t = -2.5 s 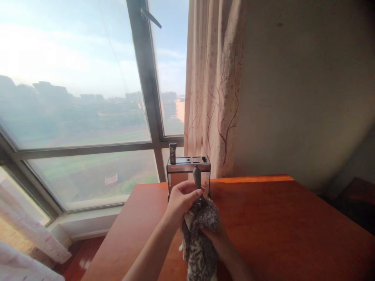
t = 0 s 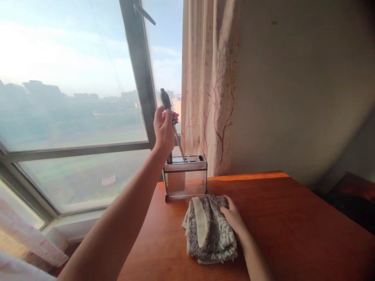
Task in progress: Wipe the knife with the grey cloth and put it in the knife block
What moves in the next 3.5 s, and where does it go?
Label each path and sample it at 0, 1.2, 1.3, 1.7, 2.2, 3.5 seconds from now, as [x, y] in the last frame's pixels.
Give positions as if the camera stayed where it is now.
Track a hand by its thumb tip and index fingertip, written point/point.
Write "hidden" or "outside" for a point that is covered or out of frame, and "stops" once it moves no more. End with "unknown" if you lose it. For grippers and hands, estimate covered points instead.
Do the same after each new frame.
black-handled knife or honing steel: [174, 126] [183, 136] [184, 144] [186, 161] stops
left hand: [171, 109]/[170, 110] [184, 120]/[181, 113] [184, 126]/[182, 116] [184, 147]/[186, 140] [201, 188]/[197, 185] [198, 233]/[206, 228]

